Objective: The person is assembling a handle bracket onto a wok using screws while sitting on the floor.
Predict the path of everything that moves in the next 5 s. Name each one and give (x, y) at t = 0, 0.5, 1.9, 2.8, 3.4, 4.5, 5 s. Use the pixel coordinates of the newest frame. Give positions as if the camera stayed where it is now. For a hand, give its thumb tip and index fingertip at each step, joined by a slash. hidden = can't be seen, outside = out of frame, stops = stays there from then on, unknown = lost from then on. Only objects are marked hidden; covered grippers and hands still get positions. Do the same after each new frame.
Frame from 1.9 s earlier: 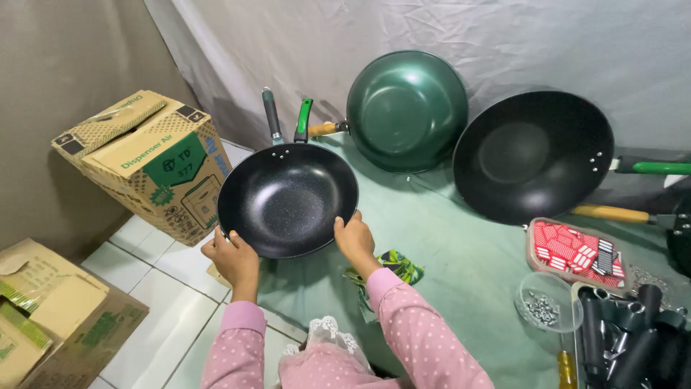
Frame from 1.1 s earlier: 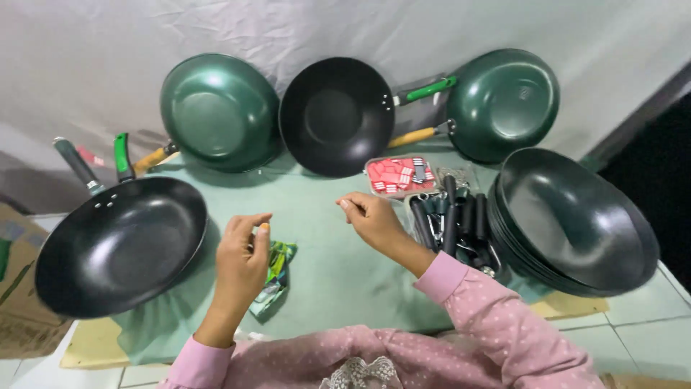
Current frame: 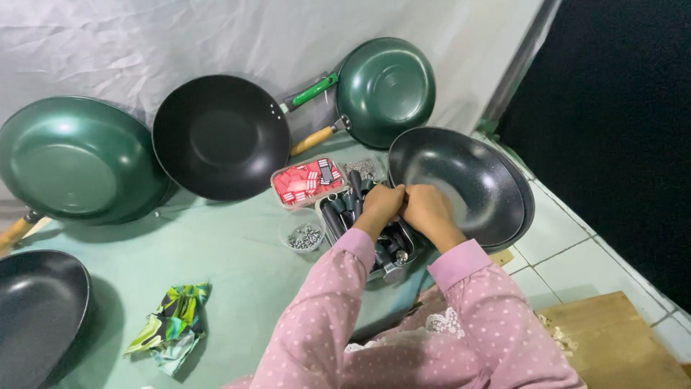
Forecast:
handleless green wok with black interior: (459, 186) (453, 189) (231, 222) (200, 266) stops
left hand: (404, 188)/(395, 206) (395, 193)/(391, 208) (173, 278)/(189, 298) (193, 335)/(209, 353) (271, 271)/(282, 294) (338, 234)/(343, 232) (347, 241)/(352, 235)
right hand: (405, 200)/(406, 203) (408, 218)/(409, 224) (300, 246)/(305, 255) (274, 249)/(280, 265) (315, 190)/(313, 194) (356, 225)/(355, 224) (366, 225)/(368, 226)

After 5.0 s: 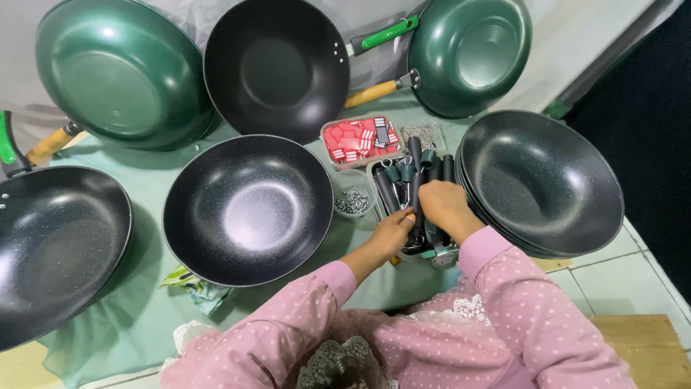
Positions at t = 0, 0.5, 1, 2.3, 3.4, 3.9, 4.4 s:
metal handle bracket with green plate: hidden (431, 173) (310, 226) (297, 218) (299, 215) (292, 221) (292, 217)
left hand: (414, 218)/(415, 211) (402, 219)/(400, 189) (302, 243)/(310, 227) (295, 252)/(288, 219) (303, 238)/(282, 212) (288, 237)/(273, 203) (285, 232)/(272, 208)
right hand: (434, 204)/(435, 205) (441, 176)/(446, 180) (327, 211)/(316, 214) (320, 218)/(318, 211) (318, 221)/(318, 191) (310, 234)/(307, 198) (313, 233)/(315, 194)

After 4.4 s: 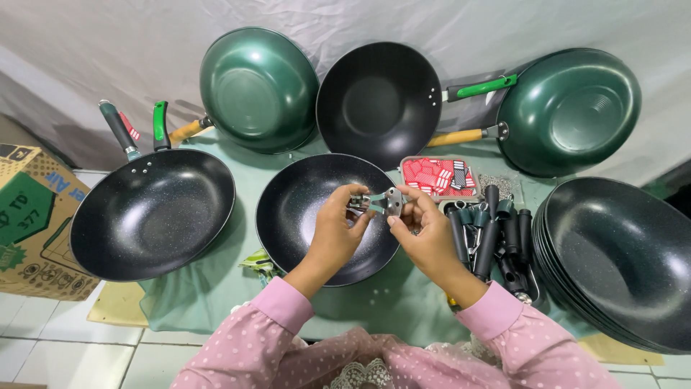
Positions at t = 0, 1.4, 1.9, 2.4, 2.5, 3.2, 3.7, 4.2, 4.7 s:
metal handle bracket with green plate: (379, 202) (394, 205) (390, 209) (374, 204) (377, 202) (383, 212) (383, 210) (383, 207) (382, 213)
left hand: (371, 212)/(367, 190) (392, 228)/(384, 210) (387, 218)/(386, 213) (364, 203)/(365, 198) (367, 204)/(365, 200) (369, 202)/(370, 201) (372, 204)/(373, 200) (366, 202)/(371, 197) (368, 210)/(372, 198)
right hand: (392, 221)/(401, 189) (410, 198)/(412, 193) (398, 204)/(396, 199) (376, 227)/(379, 199) (383, 221)/(383, 204) (381, 216)/(382, 219) (382, 221)/(384, 215) stops

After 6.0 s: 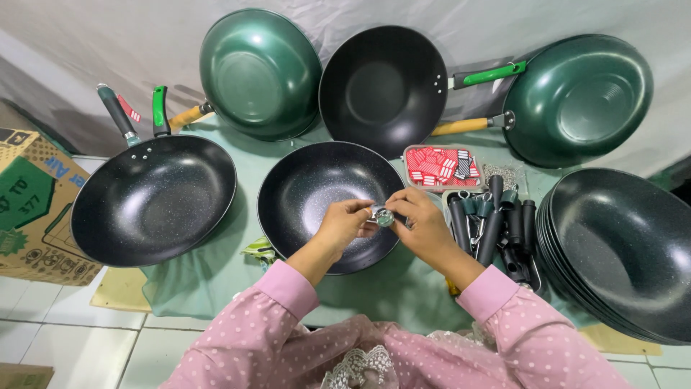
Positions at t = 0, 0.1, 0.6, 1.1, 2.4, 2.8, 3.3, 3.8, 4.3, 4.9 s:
handleless green wok with black interior: (330, 207) (330, 207) (335, 204) (340, 200) (347, 171) (315, 181) (325, 198) (328, 193) stops
metal handle bracket with green plate: (382, 216) (385, 214) (417, 181) (424, 172) (456, 171) (430, 176) (404, 182) (380, 203) (353, 229) (358, 227)
left hand: (369, 210)/(372, 203) (370, 207)/(372, 199) (384, 261)/(370, 255) (383, 260)/(369, 253) (368, 175)/(357, 194) (296, 180)/(321, 184) (307, 220)/(333, 223) (325, 224)/(352, 225) (333, 221)/(356, 225) (351, 220)/(356, 218)
right hand: (388, 217)/(386, 211) (390, 215)/(387, 209) (407, 192)/(411, 186) (417, 180)/(419, 176) (440, 177)/(448, 174) (415, 186)/(422, 180) (393, 194)/(404, 180) (373, 211)/(383, 202) (362, 230)/(358, 238) (387, 235)/(359, 231)

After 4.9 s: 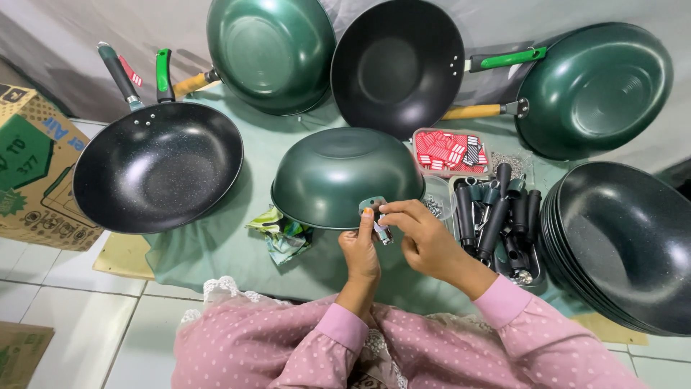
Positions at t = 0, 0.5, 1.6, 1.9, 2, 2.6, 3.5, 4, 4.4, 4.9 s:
metal handle bracket with green plate: (377, 217) (379, 219) (382, 214) (380, 219) (380, 220) (381, 220) (395, 202) (380, 219) stops
left hand: (368, 209)/(373, 206) (370, 213)/(377, 221) (367, 219)/(378, 223) (373, 218)/(377, 215) (373, 217)/(376, 215) (376, 218)/(376, 215) (353, 213)/(375, 216) (370, 218)/(371, 214) stops
right hand: (408, 229)/(381, 223) (384, 247)/(381, 233) (389, 242)/(387, 230) (384, 248)/(381, 236) (384, 250)/(382, 238) (386, 247)/(387, 237) (400, 225)/(398, 217) (387, 243)/(387, 236) stops

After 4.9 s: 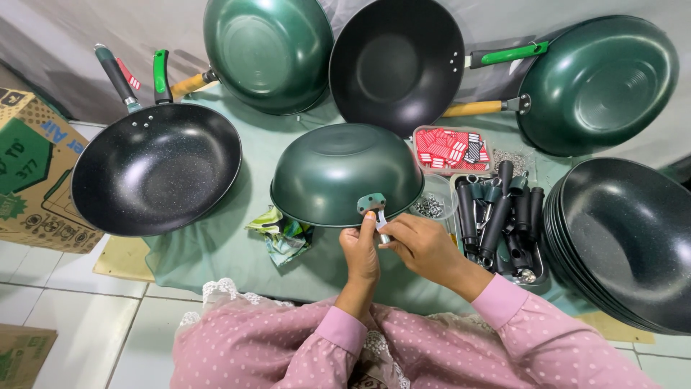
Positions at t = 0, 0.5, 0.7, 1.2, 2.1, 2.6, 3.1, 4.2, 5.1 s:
left hand: (370, 217)/(371, 216) (343, 215)/(365, 216) (354, 212)/(368, 223) (368, 213)/(372, 217) (361, 219)/(365, 230) (363, 216)/(367, 219) (362, 219)/(367, 221) (362, 217)/(366, 218) (361, 215)/(363, 231)

